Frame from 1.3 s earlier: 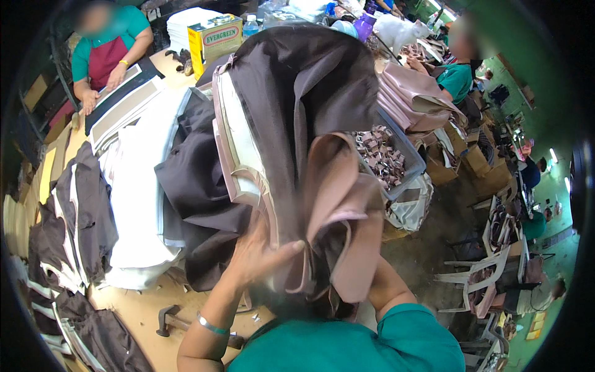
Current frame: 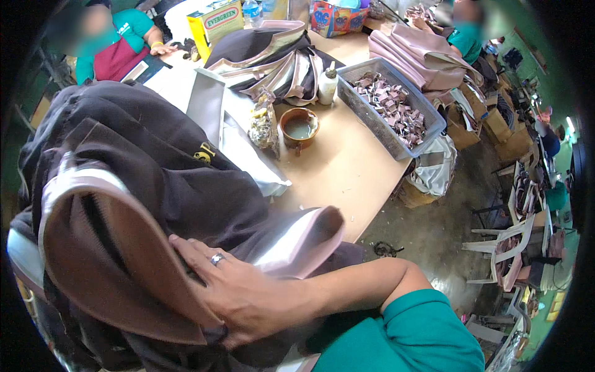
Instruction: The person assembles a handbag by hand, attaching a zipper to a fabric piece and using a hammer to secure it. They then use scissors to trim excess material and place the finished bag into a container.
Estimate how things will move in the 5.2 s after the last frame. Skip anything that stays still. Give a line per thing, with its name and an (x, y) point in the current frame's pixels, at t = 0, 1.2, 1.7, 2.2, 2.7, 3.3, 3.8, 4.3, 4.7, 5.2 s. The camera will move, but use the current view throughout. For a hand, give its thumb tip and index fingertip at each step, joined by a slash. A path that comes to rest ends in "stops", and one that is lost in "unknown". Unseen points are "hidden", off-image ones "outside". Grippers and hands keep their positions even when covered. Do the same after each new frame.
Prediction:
bundle of dark brown bags with pink trim: (153, 214) (247, 93) (454, 29) (412, 69) (420, 42) (412, 59) (414, 59) (415, 58) (407, 41) (407, 41)
left hand: (235, 314)/(222, 294) (305, 209)/(190, 136) (303, 159)/(292, 124) (268, 200)/(258, 179) (261, 203)/(252, 181) (267, 208)/(258, 187) (273, 207)/(264, 188) (276, 206)/(268, 188) (281, 194)/(270, 173) (278, 145)/(270, 138)
right hand: (221, 339)/(156, 266) (297, 204)/(289, 194) (445, 3)/(436, 3) (425, 59)/(429, 65) (432, 39)/(437, 45) (434, 34)/(436, 39) (440, 32)/(440, 37) (445, 46)/(446, 52) (340, 134)/(328, 102) (267, 107)/(262, 95)

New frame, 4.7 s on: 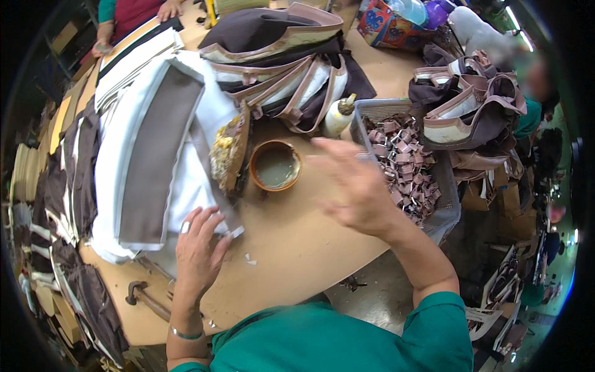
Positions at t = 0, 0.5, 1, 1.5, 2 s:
glue-crusted rectangular board: (230, 151) (231, 147) (275, 167) (267, 156) (103, 308)
left hand: (227, 241)/(219, 216) (244, 179)/(235, 171) (290, 226)/(298, 222) (256, 172)/(243, 155) (157, 263)/(158, 263)
right hand: (319, 201)/(316, 159) (244, 128)/(246, 108) (310, 164)/(311, 148) (306, 148)/(305, 141) outside

